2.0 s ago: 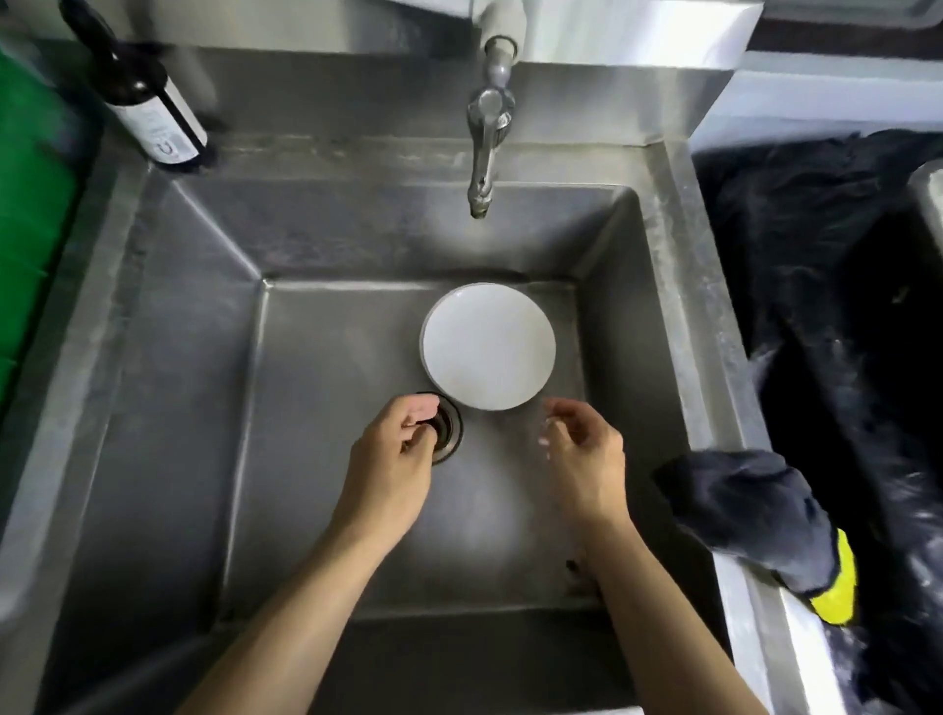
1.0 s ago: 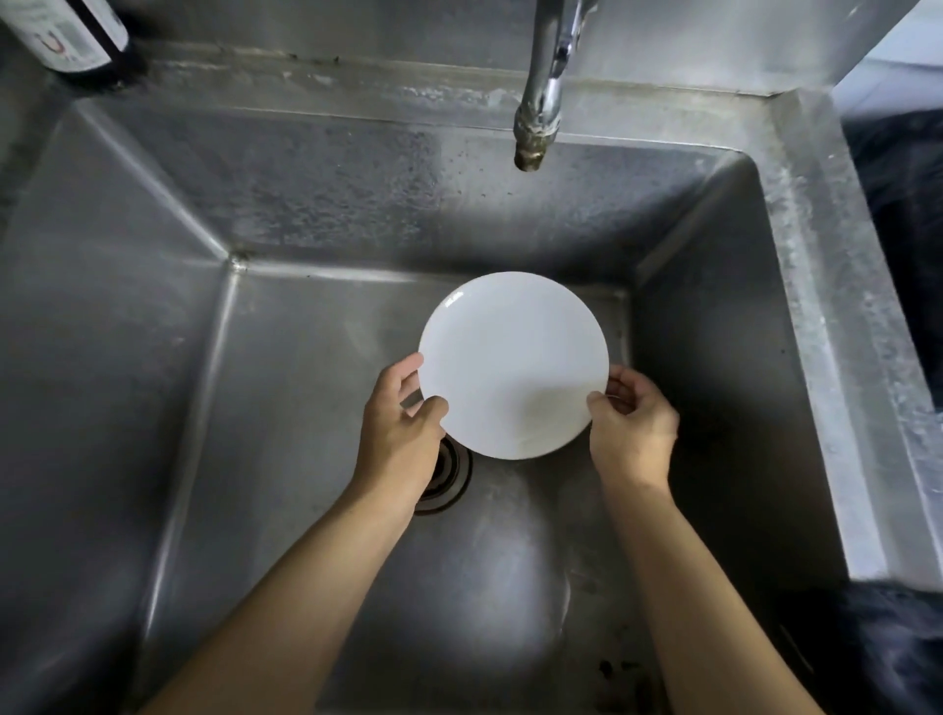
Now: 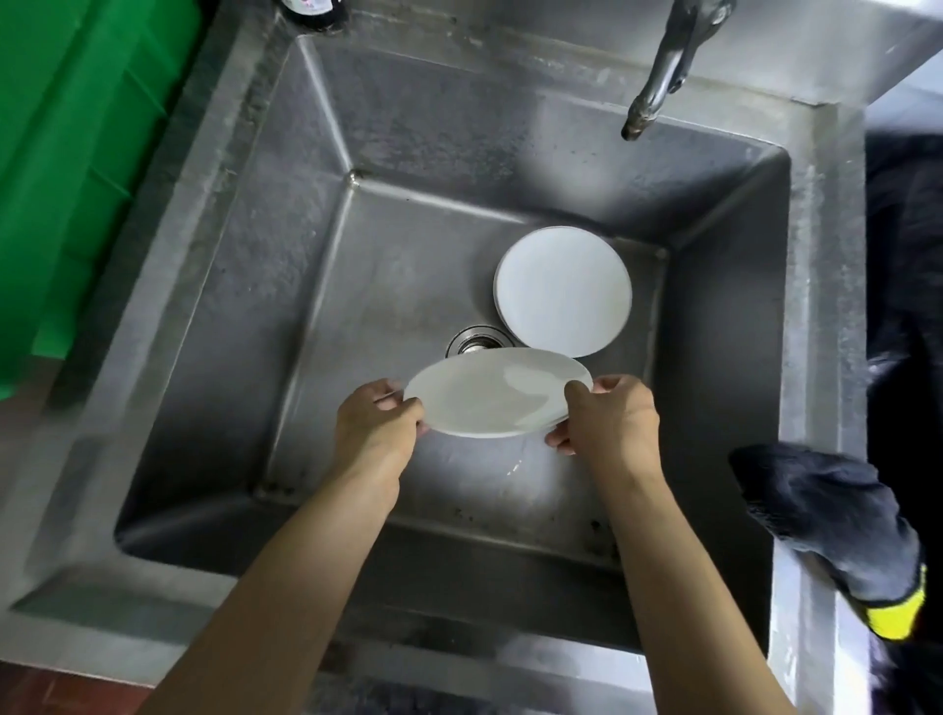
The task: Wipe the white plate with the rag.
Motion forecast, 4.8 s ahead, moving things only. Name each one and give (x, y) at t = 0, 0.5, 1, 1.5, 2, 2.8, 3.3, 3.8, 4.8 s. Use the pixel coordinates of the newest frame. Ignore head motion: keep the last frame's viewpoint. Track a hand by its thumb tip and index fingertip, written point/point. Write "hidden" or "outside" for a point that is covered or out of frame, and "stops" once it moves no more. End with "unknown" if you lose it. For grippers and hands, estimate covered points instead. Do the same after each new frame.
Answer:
white plate: (497, 392) (521, 364) (622, 438) (697, 473) outside outside outside hidden hidden
dark gray and yellow rag: (835, 526) (835, 526) (768, 476) (805, 488) (873, 311) (796, 197) (886, 210) (623, 404) outside
left hand: (410, 411)/(409, 397) (422, 316)/(452, 321) (518, 332)/(521, 349) (578, 325)/(560, 326) (917, 209)/outside unknown
right hand: (584, 396)/(588, 387) (584, 454)/(608, 440) (784, 523)/(820, 479) (862, 536)/(905, 498) outside outside outside (777, 645)/(885, 491) unknown

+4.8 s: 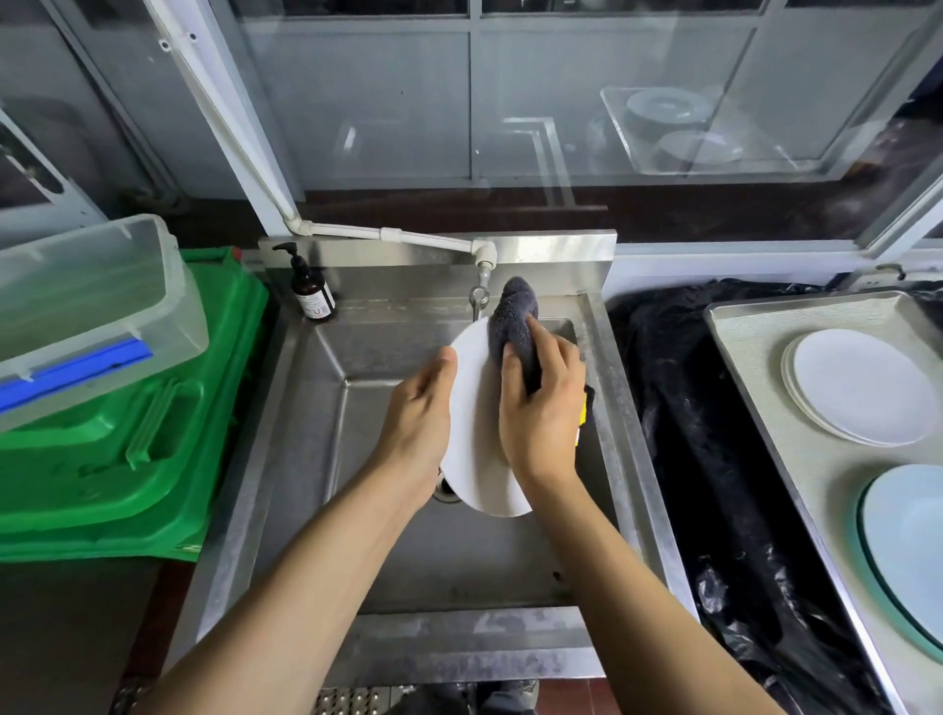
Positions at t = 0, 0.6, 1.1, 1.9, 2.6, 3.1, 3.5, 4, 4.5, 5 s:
white plate: (504, 416) (500, 375) (486, 383) (477, 368) (496, 365) (486, 362) (479, 391) (461, 393) (464, 345) (476, 356)
dark gray and yellow rag: (517, 336) (459, 377) (546, 360) (452, 399) (560, 469) (571, 462) (550, 311) (480, 305) (454, 392) (552, 331)
left hand: (450, 351)/(474, 365) (431, 321)/(459, 339) (428, 307)/(451, 323) (393, 307)/(422, 321) (412, 343)/(429, 355) (408, 305)/(440, 312) (446, 320)/(460, 318) (453, 319)/(477, 318) (402, 289)/(427, 306) (418, 303)/(436, 301)
right hand: (514, 354)/(524, 323) (452, 401)/(455, 363) (550, 384)/(557, 353) (457, 444)/(445, 376) (542, 370)/(549, 333) (604, 377)/(596, 367) (543, 346)/(543, 295) (487, 357)/(481, 305) (463, 450)/(445, 407) (553, 365)/(558, 319)

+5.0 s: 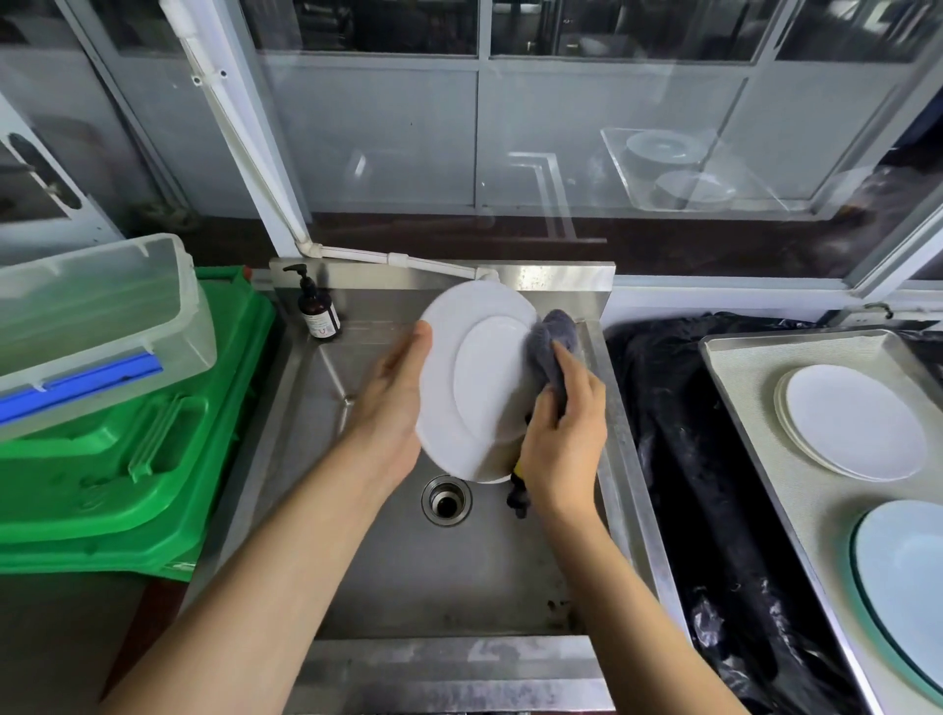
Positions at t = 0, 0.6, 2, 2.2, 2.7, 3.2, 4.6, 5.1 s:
white plate: (480, 380) (492, 387) (467, 366) (480, 363) (487, 388) (477, 390) (494, 377) (502, 418)
dark gray and yellow rag: (553, 358) (476, 369) (466, 430) (466, 373) (468, 365) (533, 332) (533, 362) (488, 378)
left hand: (426, 329)/(443, 327) (437, 337)/(463, 342) (411, 313)/(424, 321) (426, 316)/(442, 321) (433, 344)/(451, 347) (437, 334)/(443, 337) (442, 330)/(449, 335) (449, 370)/(465, 366)
right hand: (553, 391)/(559, 348) (478, 423)/(474, 373) (464, 484)/(448, 437) (473, 423)/(463, 380) (475, 396)/(467, 356) (545, 358)/(532, 317) (539, 405)/(529, 364) (492, 415)/(481, 374)

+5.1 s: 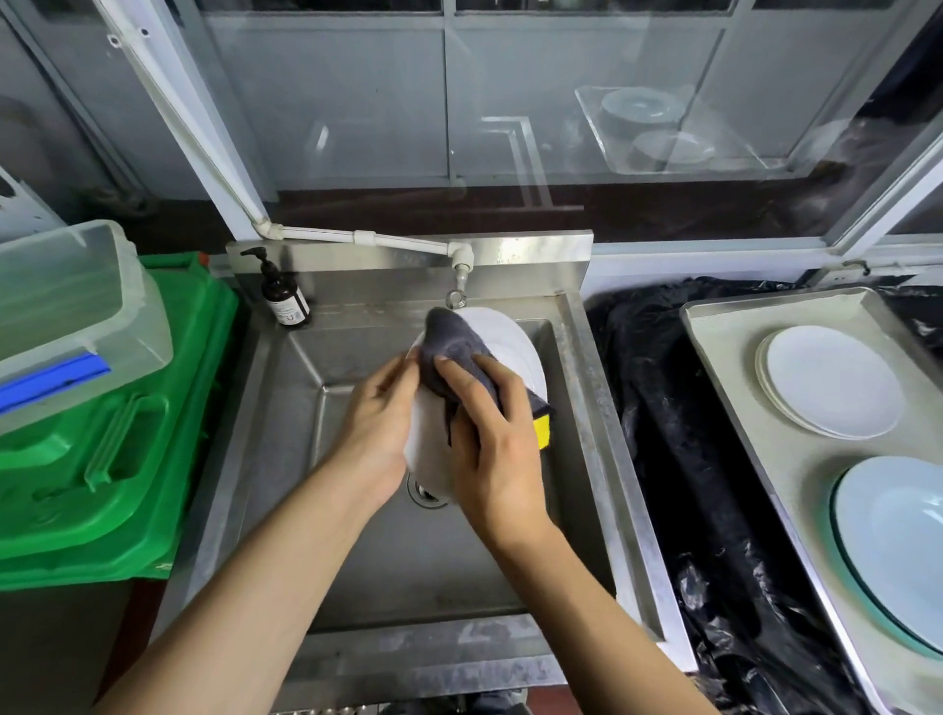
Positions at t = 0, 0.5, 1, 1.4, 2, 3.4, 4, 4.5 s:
white plate: (476, 404) (470, 445) (491, 460) (512, 439) (493, 445) (800, 405) (803, 390) (809, 387)
dark gray and yellow rag: (461, 361) (558, 437) (620, 517) (629, 537) stops
left hand: (417, 356)/(434, 351) (430, 391)/(431, 389) (470, 409)/(474, 408) (512, 423)/(518, 452) (530, 511)/(532, 477) (763, 376)/(804, 372) (785, 363)/(792, 367) (791, 367)/(799, 360)
right hand: (465, 402)/(451, 359) (577, 452)/(568, 416) (613, 555)/(600, 522) (596, 428)/(582, 439) (583, 472)/(568, 484) (927, 413)/(906, 395) (916, 393)/(901, 385) (919, 392)/(907, 379)

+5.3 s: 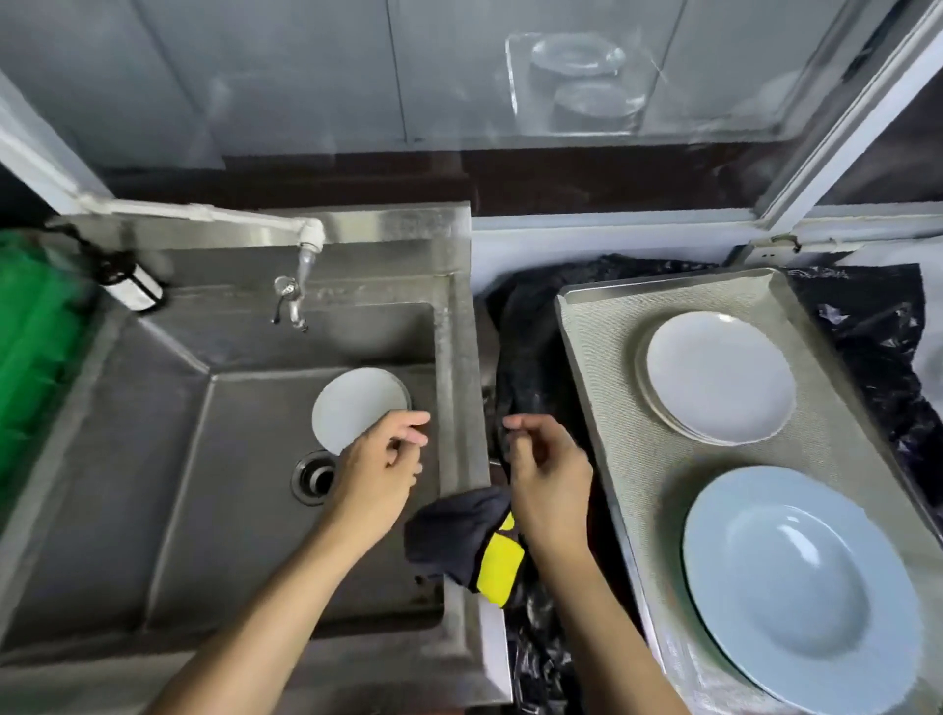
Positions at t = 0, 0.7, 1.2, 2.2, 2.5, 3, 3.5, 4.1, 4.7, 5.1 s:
white plate: (359, 408) (359, 408) (359, 408) (347, 428) (310, 452) (281, 476) (271, 468) (283, 486) (271, 476) (234, 461)
dark gray and yellow rag: (466, 541) (466, 541) (466, 541) (466, 541) (466, 541) (466, 541) (466, 541) (472, 527) (460, 500) (336, 365)
left hand: (402, 444)/(429, 422) (228, 505)/(252, 485) (289, 454)/(300, 439) (301, 453)/(303, 439) (264, 488)/(258, 470) (240, 521)/(245, 516) (215, 469)/(235, 467) (215, 455)/(234, 459) (172, 435)/(203, 437) (124, 402)/(148, 407)
right hand: (525, 438)/(507, 425) (350, 505)/(339, 495) (391, 447)/(390, 438) (388, 444)/(394, 436) (354, 454)/(362, 444) (307, 447)/(314, 444) (309, 494)/(327, 476) (409, 531)/(426, 504) (434, 521)/(450, 490) (278, 405)/(299, 357)

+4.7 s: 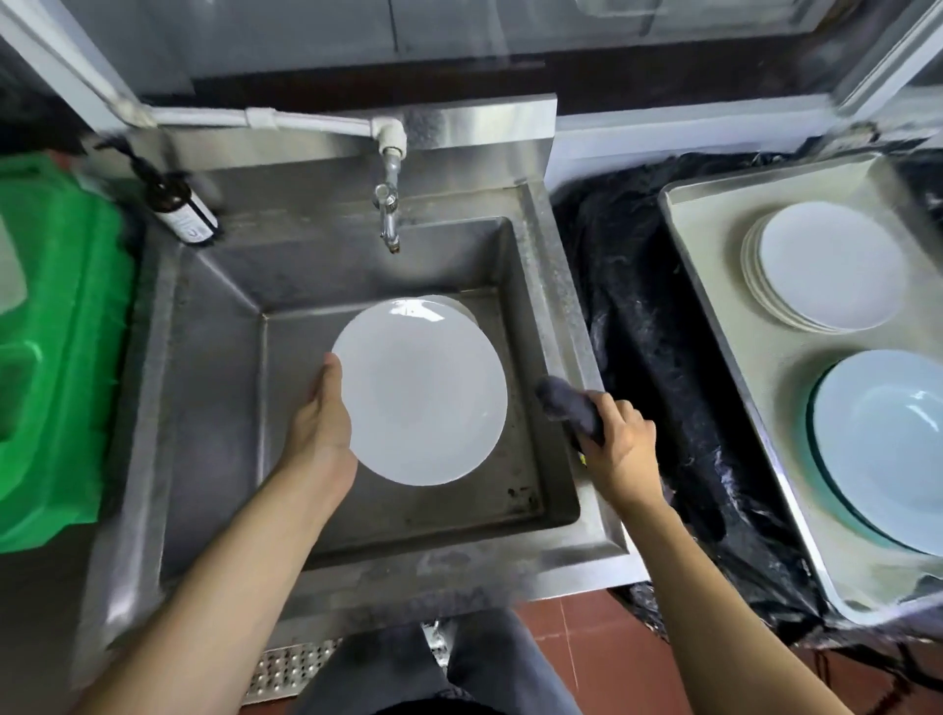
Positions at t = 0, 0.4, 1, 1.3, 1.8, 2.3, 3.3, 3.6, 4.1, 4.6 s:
white plate: (418, 391) (415, 369) (323, 351) (274, 334) (240, 339) (228, 330) (230, 307) (235, 348) (229, 323) (223, 343)
dark gray and yellow rag: (572, 408) (491, 267) (393, 250) (309, 279) (362, 250) (318, 283) (340, 348) (417, 271) (284, 364) (282, 361)
left hand: (328, 352)/(345, 356) (314, 308)/(336, 313) (221, 270)/(257, 267) (199, 257)/(218, 273) (167, 255)/(204, 258) (161, 243)/(185, 251) (86, 223)/(133, 219) (162, 244)/(188, 253) (139, 235)/(172, 259) (154, 251)/(150, 251)
right hand: (574, 424)/(585, 393) (478, 302)/(495, 248) (360, 307)/(371, 235) (273, 343)/(270, 267) (315, 308)/(323, 237) (277, 347)/(274, 274) (321, 420)/(300, 357) (382, 334)/(380, 265) (239, 418)/(213, 353) (234, 392)/(216, 327)

